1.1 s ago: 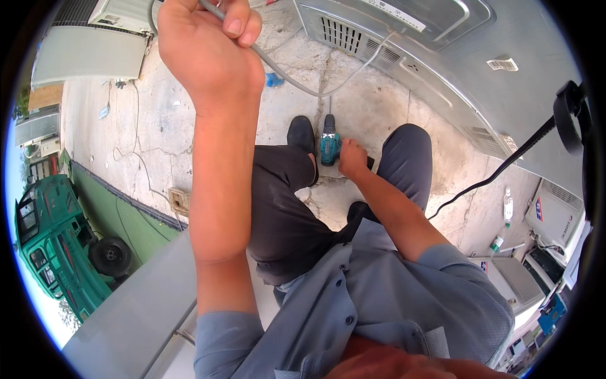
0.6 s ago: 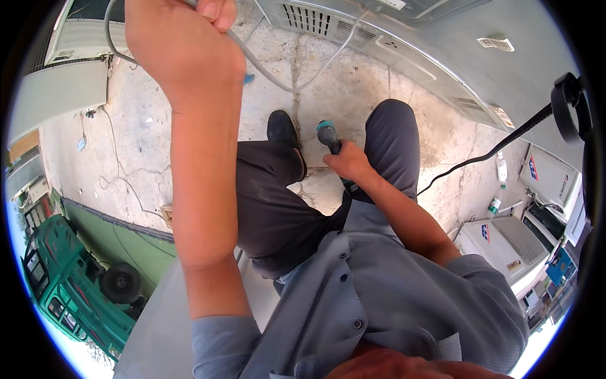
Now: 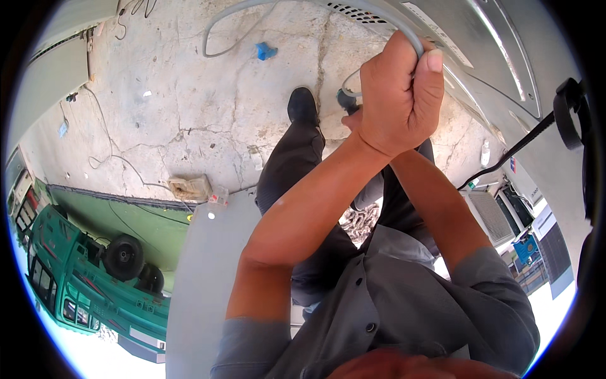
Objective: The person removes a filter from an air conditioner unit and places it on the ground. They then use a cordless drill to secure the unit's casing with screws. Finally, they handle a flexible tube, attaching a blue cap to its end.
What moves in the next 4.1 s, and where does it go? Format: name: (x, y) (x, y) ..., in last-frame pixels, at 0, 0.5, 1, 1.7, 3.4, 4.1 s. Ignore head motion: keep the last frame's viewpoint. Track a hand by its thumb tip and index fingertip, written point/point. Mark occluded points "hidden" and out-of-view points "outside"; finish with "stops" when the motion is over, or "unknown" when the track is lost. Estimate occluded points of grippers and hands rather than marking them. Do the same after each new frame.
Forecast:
teal cordless drill: (348, 101) (358, 127) (428, 228) (506, 330) hidden (519, 319)
gray power cord: (386, 17) (313, 216) hidden hidden hidden outside
left hand: (439, 59)/(434, 66) (237, 208)/(263, 213) unknown
right hand: (357, 121)/(364, 114) (355, 146)/(363, 146) (414, 244)/(410, 242) (514, 330)/(516, 324) unknown

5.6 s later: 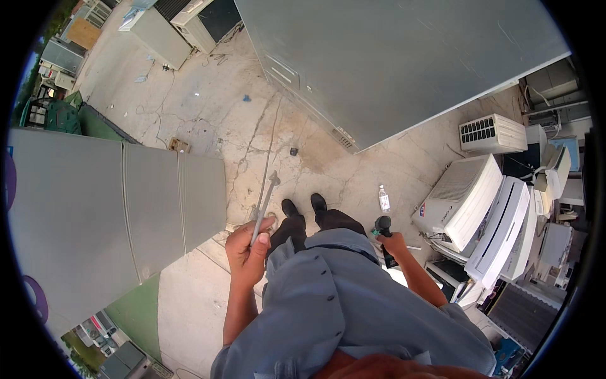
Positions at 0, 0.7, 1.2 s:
teal cordless drill: (383, 229) (399, 219) (440, 213)
gray power cord: (259, 224) (352, 216) (340, 222)
left hand: (266, 233)/(270, 220) (354, 223)/(359, 219) (340, 232)/(351, 223)
right hand: (378, 238)/(383, 244) (387, 227)/(384, 224) (430, 222)/(428, 202)

